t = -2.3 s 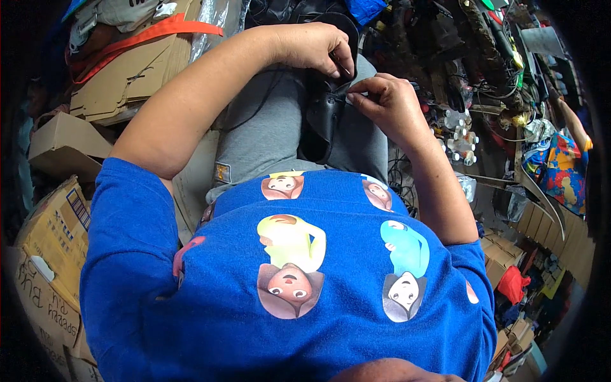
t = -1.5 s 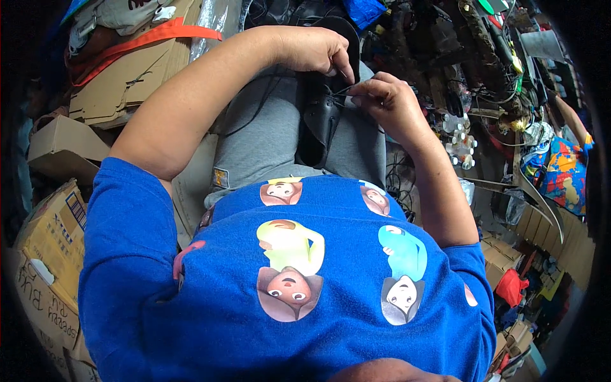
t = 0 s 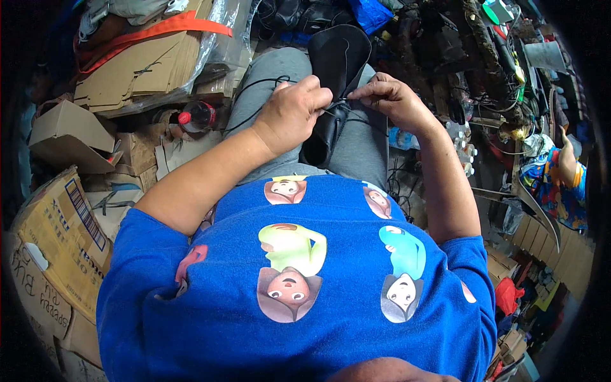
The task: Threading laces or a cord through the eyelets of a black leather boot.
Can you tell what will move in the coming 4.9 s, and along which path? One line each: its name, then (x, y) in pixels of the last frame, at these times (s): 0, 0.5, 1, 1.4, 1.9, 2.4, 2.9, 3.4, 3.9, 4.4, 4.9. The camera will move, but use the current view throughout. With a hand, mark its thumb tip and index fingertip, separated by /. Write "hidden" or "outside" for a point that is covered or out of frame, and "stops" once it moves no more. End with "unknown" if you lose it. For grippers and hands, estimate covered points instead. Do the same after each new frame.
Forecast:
left hand: (319, 112)/(320, 106) (317, 107)/(321, 106) (320, 109)/(322, 106) (300, 76)/(293, 73) (293, 91)/(304, 84) (315, 96)/(328, 90) (296, 97)/(304, 90) (314, 96)/(327, 92) (316, 96)/(330, 94) (318, 99)/(331, 96) (323, 98)/(336, 96)
right hand: (365, 105)/(351, 96) (368, 96)/(355, 90) (368, 105)/(354, 95) (366, 111)/(356, 101) (365, 127)/(354, 110) (379, 120)/(358, 105) (370, 129)/(357, 113) (374, 128)/(357, 110) (375, 126)/(358, 111) (374, 126)/(358, 110) (369, 122)/(356, 105)

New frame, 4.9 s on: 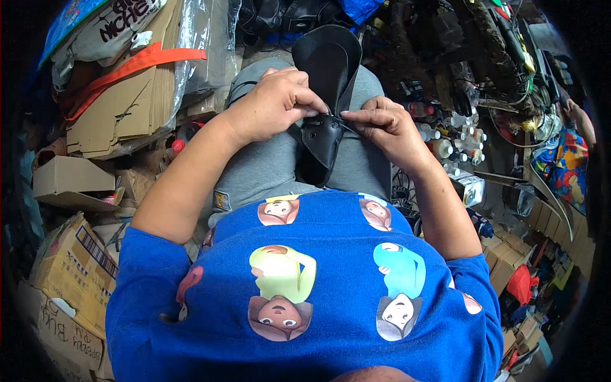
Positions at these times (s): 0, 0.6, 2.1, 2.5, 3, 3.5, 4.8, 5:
black lacing cord: (334, 117) (334, 115) (332, 116) (333, 115) (335, 118) (351, 120) (328, 114) (318, 124)
left hand: (308, 113)/(321, 109) (304, 113)/(316, 109) (301, 118)/(311, 107) (313, 119)/(316, 108) (316, 117)/(317, 111) (311, 112)/(317, 108) (177, 119)/(188, 110) (167, 86)/(170, 91)
right hand: (362, 131)/(345, 116) (362, 128)/(347, 114) (354, 126)/(348, 108) (347, 125)/(344, 109) (350, 123)/(354, 118) (387, 134)/(391, 130) (427, 116)/(426, 115) (466, 72)/(455, 71)

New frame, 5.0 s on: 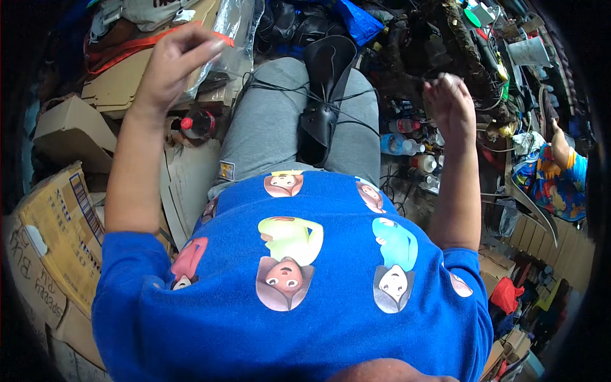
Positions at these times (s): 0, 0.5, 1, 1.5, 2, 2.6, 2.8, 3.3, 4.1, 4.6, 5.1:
black lacing cord: (327, 102) (333, 107) (334, 102) (332, 104) (346, 106) (343, 108) (344, 109) (340, 107) (341, 107) (332, 104) (336, 102)
left hand: (214, 48)/(214, 54) (211, 72)/(209, 64) (210, 60)/(224, 38) (220, 64)/(212, 71) (331, 99)/(342, 79) (333, 104)/(338, 100) (331, 104)/(340, 102) (326, 102)/(339, 103) (305, 105)/(320, 73) (271, 29)/(269, 54) (238, 61)/(233, 55)
right hand: (445, 77)/(436, 77) (415, 137)/(412, 128) (431, 160)/(435, 137) (404, 122)/(404, 130) (371, 108)/(366, 100) (357, 114)/(354, 108) (361, 116)/(354, 109) (360, 118)/(352, 114) (359, 112)/(357, 104) (413, 90)/(405, 107) (413, 136)/(417, 120)

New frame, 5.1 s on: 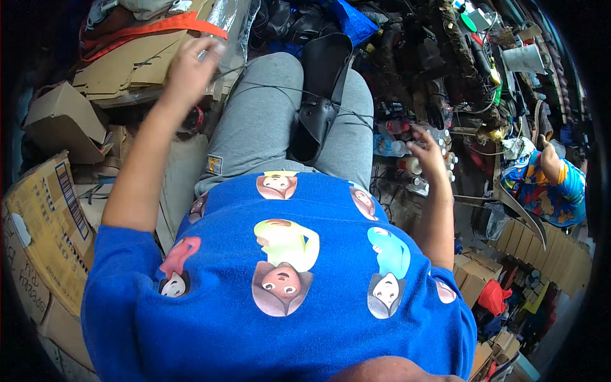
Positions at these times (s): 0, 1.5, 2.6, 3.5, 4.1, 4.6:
black leather boot upper: (320, 97) (329, 106) stops
black lacing cord: (327, 101) (341, 117) (341, 116) stops
left hand: (231, 54)/(226, 48) (318, 77)/(322, 57) (338, 97)/(343, 90) (337, 95)/(351, 93) (337, 94)/(352, 95) (330, 104)/(350, 94)
right hand: (402, 138)/(407, 122) (341, 102)/(354, 99) (358, 117)/(354, 111) (360, 120)/(352, 109) (359, 115)/(351, 107) (355, 119)/(347, 109)

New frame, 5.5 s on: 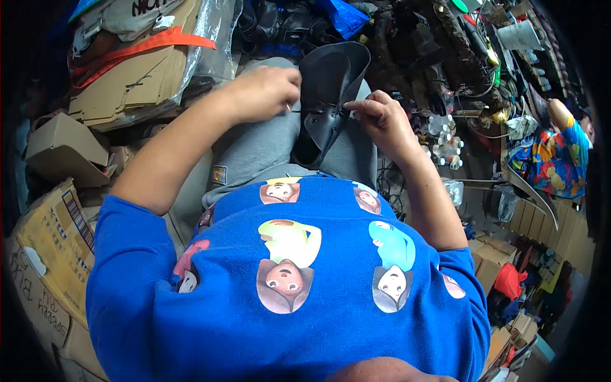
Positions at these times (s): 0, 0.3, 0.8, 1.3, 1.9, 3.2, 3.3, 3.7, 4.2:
black lacing cord: (330, 107) (311, 95) (333, 104) stops
left hand: (292, 98)/(307, 83) (214, 34)/(218, 31) (297, 98)/(311, 91) (302, 101)/(317, 98) (313, 103)/(325, 100) (308, 107)/(314, 99) (312, 107)/(319, 99) (319, 110)/(321, 101) (305, 102)/(302, 97)
right hand: (359, 117)/(349, 110) (359, 125)/(346, 112) (364, 123)/(346, 110) (368, 114)/(346, 104) (362, 116)/(344, 103) (354, 117)/(344, 101) (351, 116)/(342, 101) (342, 111)/(340, 105) (357, 106)/(363, 108)

